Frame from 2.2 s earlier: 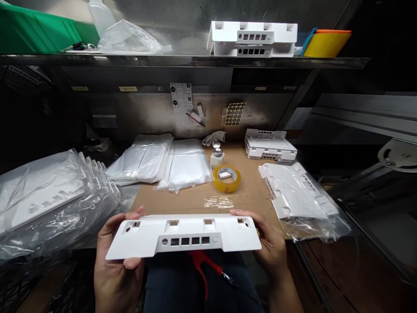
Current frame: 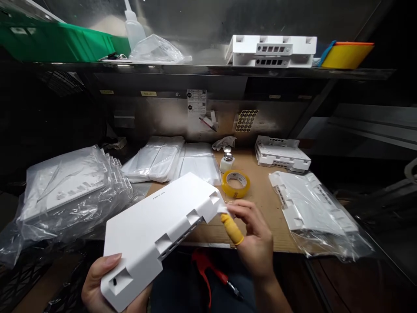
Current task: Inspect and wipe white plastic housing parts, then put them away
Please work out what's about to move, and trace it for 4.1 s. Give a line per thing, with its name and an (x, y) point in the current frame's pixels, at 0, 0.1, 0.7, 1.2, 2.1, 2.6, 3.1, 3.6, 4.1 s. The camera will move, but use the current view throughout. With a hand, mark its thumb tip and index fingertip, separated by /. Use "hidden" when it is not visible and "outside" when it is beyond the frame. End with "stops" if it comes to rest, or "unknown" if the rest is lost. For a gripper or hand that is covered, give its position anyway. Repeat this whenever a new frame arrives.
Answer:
white plastic housing: (163, 233) (164, 233) (173, 233) (182, 225) (197, 229) (196, 230) (196, 230) (195, 231) (200, 233)
small white wipe: (222, 210) (218, 209) (208, 236) (216, 232) (253, 214) (252, 215) (252, 215) (251, 215) (262, 214)
left hand: (124, 256)/(123, 226) (124, 260)/(119, 227) (135, 251)/(134, 222) (142, 231)/(151, 212) unknown
right hand: (226, 218)/(225, 210) (223, 218)/(223, 210) (210, 241)/(211, 233) (215, 250)/(218, 234) (250, 217)/(251, 208) (253, 217)/(252, 208) (249, 218)/(251, 209) (251, 220)/(250, 212) (270, 216)/(258, 218)

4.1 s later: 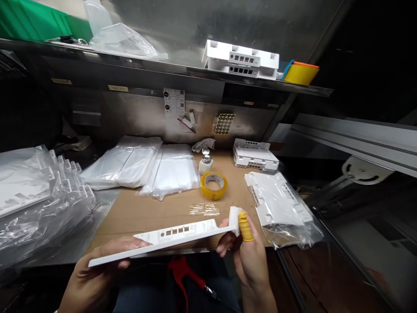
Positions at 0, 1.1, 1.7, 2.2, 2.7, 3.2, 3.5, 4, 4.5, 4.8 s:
white plastic housing: (171, 242) (140, 225) (134, 227) (143, 226) (152, 224) (162, 208) (160, 210) (154, 215) (134, 223) (133, 227)
small white wipe: (235, 215) (206, 150) (202, 149) (195, 179) (190, 197) (200, 208) (180, 239) (138, 269) (211, 205) (203, 208)
left hand: (131, 255)/(137, 250) (131, 244)/(129, 237) (124, 250)/(123, 244) unknown
right hand: (241, 216)/(231, 218) (203, 153)/(206, 152) (204, 153)/(203, 154) (201, 180)/(197, 180) (194, 203)/(190, 196) (201, 217)/(198, 209) (189, 246)/(180, 236) (146, 273)/(135, 270) (212, 212)/(209, 208) (212, 214)/(205, 213)

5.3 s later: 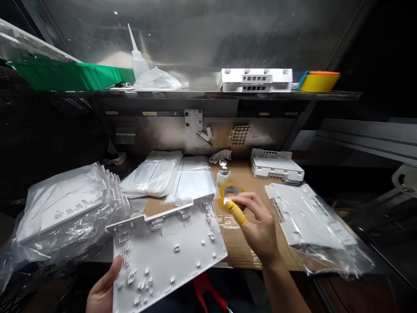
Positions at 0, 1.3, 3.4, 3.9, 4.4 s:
white plastic housing: (166, 252) (180, 253) outside outside outside
small white wipe: (227, 202) (178, 212) hidden hidden hidden
left hand: (122, 258)/(139, 233) (172, 245)/(159, 218) outside outside outside/(104, 299)
right hand: (234, 206)/(228, 202) (191, 215)/(186, 209) unknown

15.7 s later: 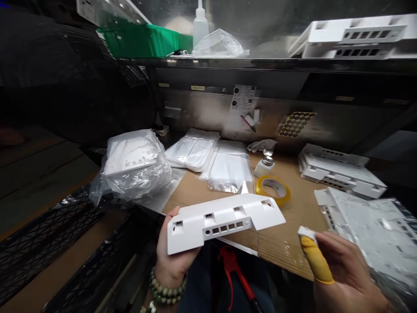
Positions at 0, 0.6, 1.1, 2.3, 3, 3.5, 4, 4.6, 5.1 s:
white plastic housing: (223, 222) (214, 214) (214, 207) (224, 219) (238, 228) (238, 225) (246, 216) (227, 209) (225, 208)
small white wipe: (306, 233) (256, 238) (255, 259) (307, 215) (310, 222) (303, 223) (323, 235) (239, 239) (205, 250)
left hand: (181, 211)/(191, 206) (179, 209)/(194, 195) (161, 207)/(182, 190) (197, 210)/(193, 200) (212, 234)/(215, 230) (212, 229)/(215, 228) (160, 211)/(197, 189) (210, 198)/(205, 187) (208, 197)/(200, 183)
right hand: (301, 242)/(312, 236) (260, 253)/(262, 241) (266, 268)/(254, 254) (306, 221)/(306, 215) (319, 223)/(298, 225) (309, 221)/(294, 224) (329, 227)/(308, 240) (248, 254)/(241, 234) (213, 257)/(206, 248)

